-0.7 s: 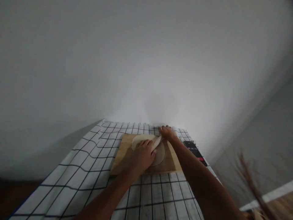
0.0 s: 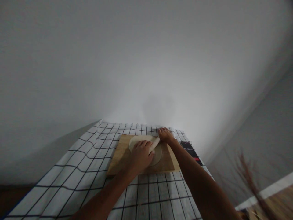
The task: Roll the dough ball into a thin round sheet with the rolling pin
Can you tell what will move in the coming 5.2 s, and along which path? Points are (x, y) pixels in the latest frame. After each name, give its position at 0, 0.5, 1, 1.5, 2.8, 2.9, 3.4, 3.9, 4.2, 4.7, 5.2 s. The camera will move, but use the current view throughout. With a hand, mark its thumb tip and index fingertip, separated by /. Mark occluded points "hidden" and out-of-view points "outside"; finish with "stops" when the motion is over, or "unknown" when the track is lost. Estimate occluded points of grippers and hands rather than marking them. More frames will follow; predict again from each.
right hand: (160, 133)/(158, 133) (160, 134)/(158, 133) (160, 134)/(158, 134) (159, 132)/(156, 132) (159, 134)/(157, 133) (159, 133)/(158, 134) (157, 131)/(156, 132) (160, 134)/(158, 133) (158, 133)/(156, 133) (158, 132)/(156, 132) (154, 132)/(152, 132)

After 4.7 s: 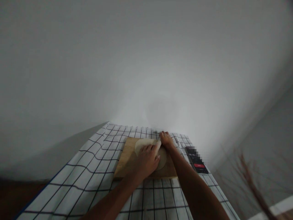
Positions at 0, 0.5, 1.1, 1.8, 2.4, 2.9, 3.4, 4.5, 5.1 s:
wooden rolling pin: (157, 147) (157, 147) (158, 146) (156, 145) (160, 147) (177, 127) (178, 131) stops
flat sheet of dough: (151, 154) (151, 154) (151, 154) (151, 154) (151, 154) (151, 154) (151, 154) (154, 154) (162, 151)
left hand: (158, 156)/(160, 144) (159, 157)/(160, 145) (158, 157)/(161, 145) (159, 156)/(160, 146) (154, 153)/(161, 147) (136, 134)/(137, 130) (141, 141)/(144, 138) (157, 139)/(150, 139) (154, 129)/(151, 127)
right hand: (162, 136)/(160, 136) (158, 135)/(156, 135) (161, 137)/(159, 135) (157, 134)/(154, 134) (168, 135)/(167, 141) (176, 137)/(178, 143) (172, 138)/(172, 142) stops

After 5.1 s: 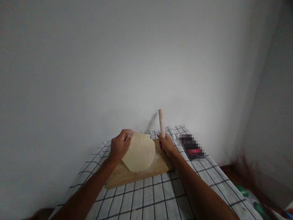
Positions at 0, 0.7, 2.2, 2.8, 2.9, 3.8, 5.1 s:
wooden rolling pin: (162, 126) (164, 125) (155, 126) (155, 134) (154, 135) (147, 156) (147, 159)
flat sheet of dough: (139, 152) (140, 160) (145, 160) (136, 161) stops
left hand: (131, 133)/(131, 132) (161, 147)/(155, 148) (139, 147)/(135, 152) (135, 146)/(135, 143) (140, 151)/(142, 144) (136, 152)/(139, 147) (138, 153)/(141, 148)
right hand: (158, 134)/(160, 138) (160, 133)/(161, 137) (157, 137)/(159, 139) (158, 139)/(165, 143) (158, 140)/(165, 144) (156, 145)/(156, 143) (155, 148)/(154, 148)

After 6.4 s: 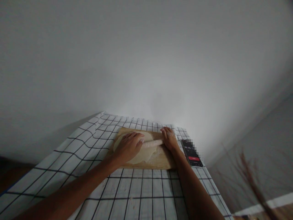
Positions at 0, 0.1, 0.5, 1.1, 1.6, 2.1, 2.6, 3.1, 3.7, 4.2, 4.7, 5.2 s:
wooden rolling pin: (149, 144) (149, 142) (149, 143) (148, 144) (147, 142) (147, 141) (146, 142) (145, 140) (145, 140) (145, 142) (146, 142) (147, 142)
left hand: (142, 139)/(144, 136) (142, 139)/(145, 136) (142, 140)/(145, 137) (141, 139)/(144, 137) (141, 139)/(144, 137) (142, 139)/(144, 136) (142, 140)/(145, 137) (142, 143)/(144, 137) (143, 143)/(145, 138) (142, 145)/(146, 139) (143, 146)/(145, 139) (144, 146)/(146, 140)
right hand: (163, 130)/(160, 130) (163, 131)/(160, 131) (161, 134)/(159, 134) (165, 145)/(159, 143) (159, 142)/(156, 140) (159, 137)/(156, 134) (158, 136)/(155, 134) (156, 136)/(154, 134) (156, 136)/(153, 135) (156, 137)/(152, 136) (159, 137)/(156, 135) (159, 138)/(155, 137)

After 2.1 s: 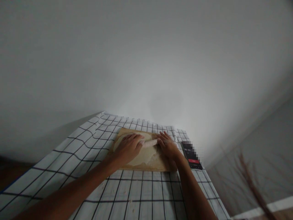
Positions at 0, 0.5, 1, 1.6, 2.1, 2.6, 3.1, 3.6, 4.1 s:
left hand: (142, 142)/(144, 139) (143, 143)/(145, 140) (142, 146)/(145, 140) (143, 147)/(146, 141) (142, 149)/(146, 142) (143, 149)/(146, 143) (145, 150)/(147, 144) (144, 147)/(147, 144) (141, 150)/(146, 143)

